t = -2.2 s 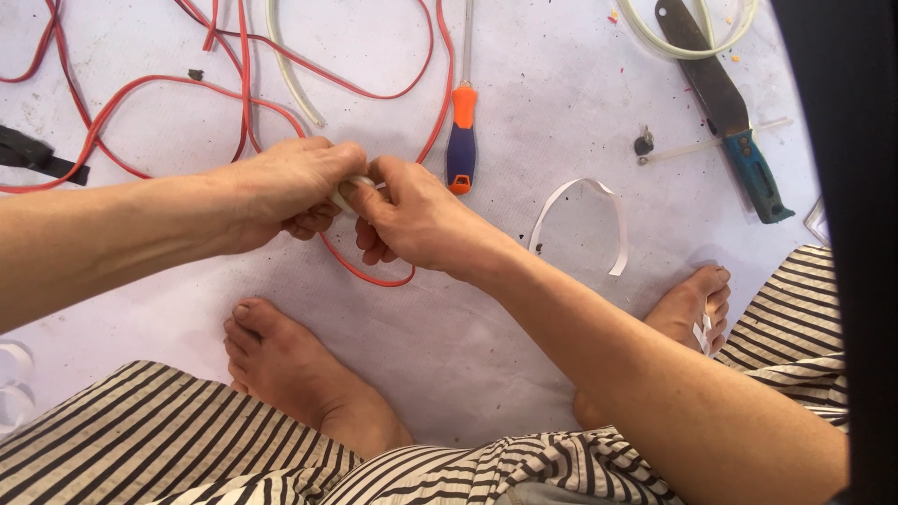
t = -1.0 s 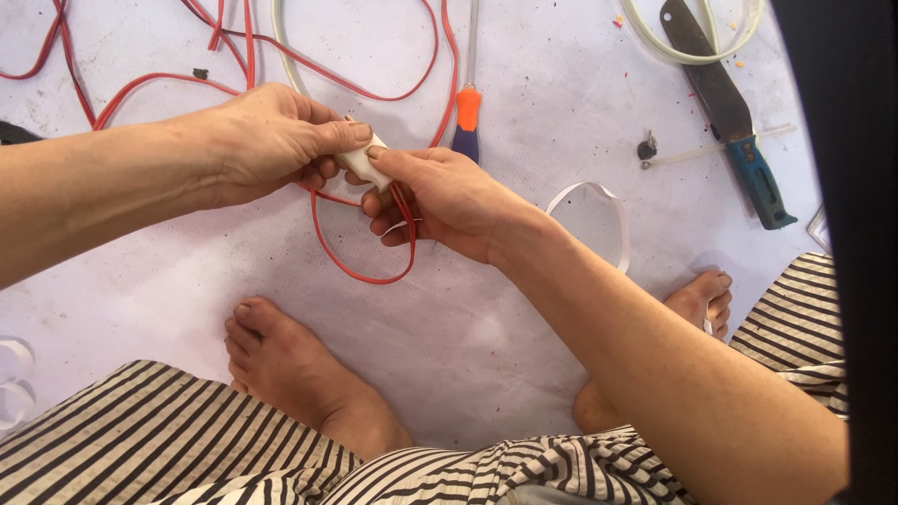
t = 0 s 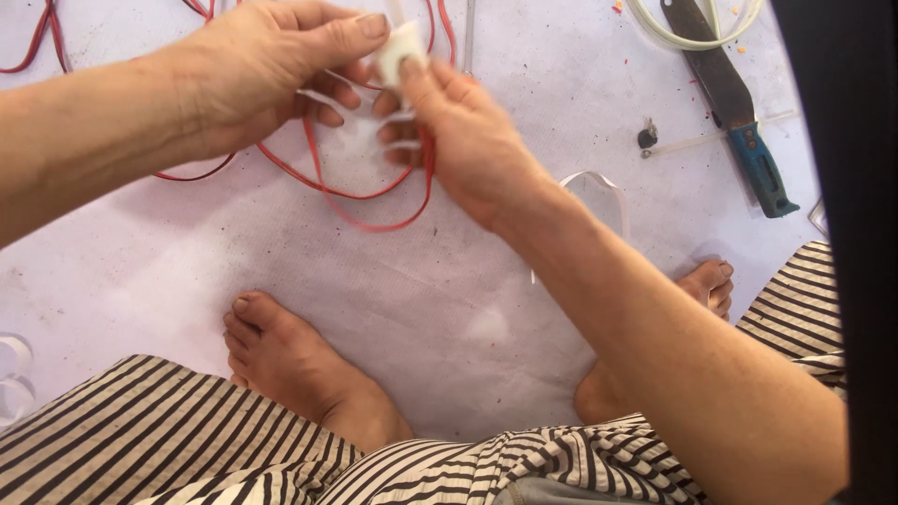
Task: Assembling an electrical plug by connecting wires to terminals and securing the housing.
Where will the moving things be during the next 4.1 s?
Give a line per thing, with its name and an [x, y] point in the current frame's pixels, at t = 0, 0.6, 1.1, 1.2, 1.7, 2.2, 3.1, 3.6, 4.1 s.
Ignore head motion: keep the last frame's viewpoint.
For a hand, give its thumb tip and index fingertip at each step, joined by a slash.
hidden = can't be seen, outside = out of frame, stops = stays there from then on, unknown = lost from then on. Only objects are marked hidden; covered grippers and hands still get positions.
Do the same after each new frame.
white two-pin electrical plug: [400, 53] [409, 19] [394, 19] [389, 21] [368, 35] [358, 57] [359, 86] [315, 109] [297, 115]
red electrical cable: [341, 213] [340, 161] [340, 160] [338, 158] [341, 158] [349, 156] [349, 174] [347, 194] [341, 209]
left hand: [371, 39]/[376, 60] [382, 35]/[356, 59] [358, 29]/[328, 31] [355, 42]/[341, 28] [336, 42]/[332, 32] [326, 59]/[342, 43] [347, 73]/[360, 75] [301, 89]/[320, 100] [281, 96]/[321, 106]
right hand: [413, 65]/[380, 74] [412, 42]/outside [401, 52]/outside [397, 56]/outside [363, 64]/outside [351, 84]/[348, 64] [385, 73]/[388, 87] [371, 143]/[363, 155] [360, 140]/[347, 161]

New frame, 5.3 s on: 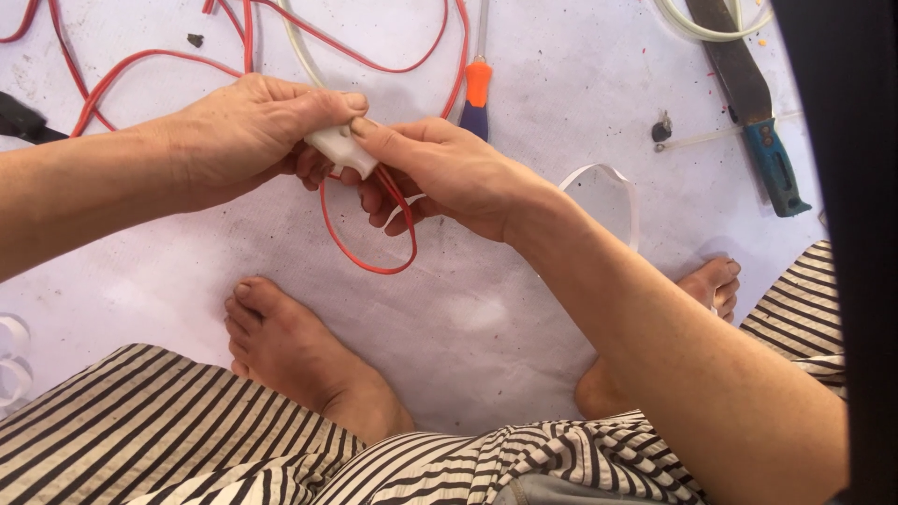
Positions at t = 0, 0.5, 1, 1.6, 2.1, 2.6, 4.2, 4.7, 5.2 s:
white two-pin electrical plug: [341, 147] [340, 133] [339, 135] [350, 139] [368, 130] [389, 131] [411, 94] [424, 88] [447, 81]
red electrical cable: [344, 251] [345, 248] [346, 247] [345, 245] [350, 239] [349, 239] [335, 216] [337, 208] [331, 207]
left hand: [354, 105]/[367, 151] [362, 92]/[370, 145] [354, 84]/[356, 152] [358, 95]/[365, 152] [376, 85]/[381, 138] [396, 88]/[392, 139] unknown
right hand: [360, 121]/[352, 190] [358, 111]/[342, 185] [359, 116]/[336, 172] [368, 113]/[333, 171] [391, 105]/[351, 145] [408, 108]/[369, 150] [429, 78]/[402, 116] [441, 80]/[401, 115] [464, 77]/[420, 99]

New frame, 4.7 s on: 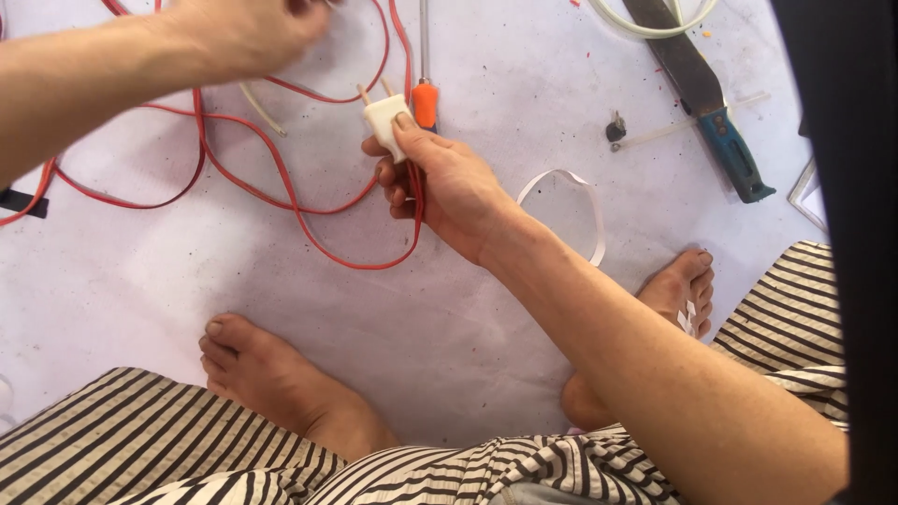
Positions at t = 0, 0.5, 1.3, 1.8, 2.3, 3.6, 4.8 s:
white two-pin electrical plug: [389, 122] [410, 114] [427, 113] [375, 132] [346, 164] [318, 186] [353, 73]
red electrical cable: [313, 240] [308, 239] [293, 225] [289, 236] [302, 256] [309, 253] [301, 204]
left hand: [334, 26]/[340, 23] [341, 85]/[356, 88] [274, 172]/[266, 170] [329, 93]/[335, 113] [344, 142]/[350, 161] [333, 144]/[333, 190] [333, 87]/[322, 94]
right hand: [403, 114]/[369, 148] [426, 109]/[386, 132] [439, 110]/[397, 131] [386, 127]/[353, 160] [354, 153]/[341, 197] [331, 167]/[331, 221] [368, 102]/[354, 61]

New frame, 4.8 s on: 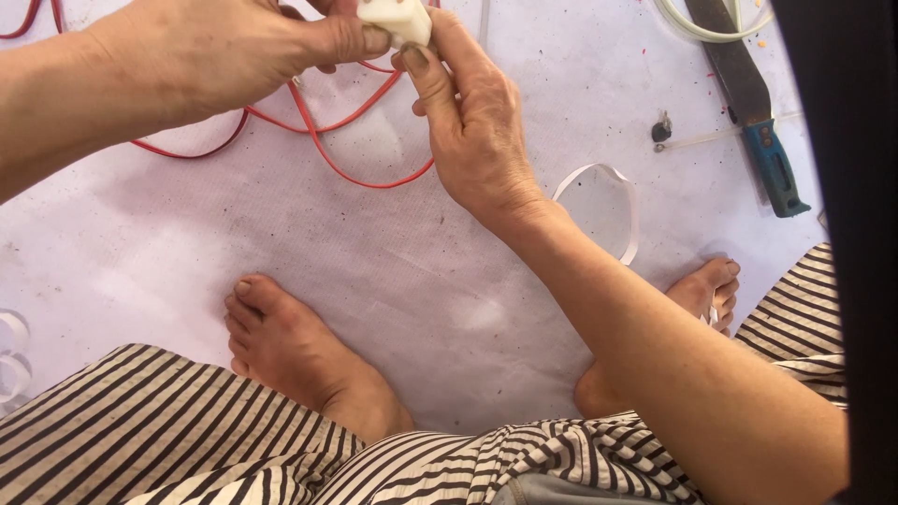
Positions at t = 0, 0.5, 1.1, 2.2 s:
white two-pin electrical plug: [396, 21] [387, 24] [356, 31] [363, 31]
red electrical cable: [328, 161] [329, 159] [342, 151] [349, 158]
left hand: [373, 35]/[359, 44] [379, 36]/[349, 51] outside/[351, 18] [338, 24]/[342, 41]
right hand: [410, 55]/[399, 6] [388, 60]/[392, 66] [369, 60]/[380, 35] [376, 59]/[386, 36]

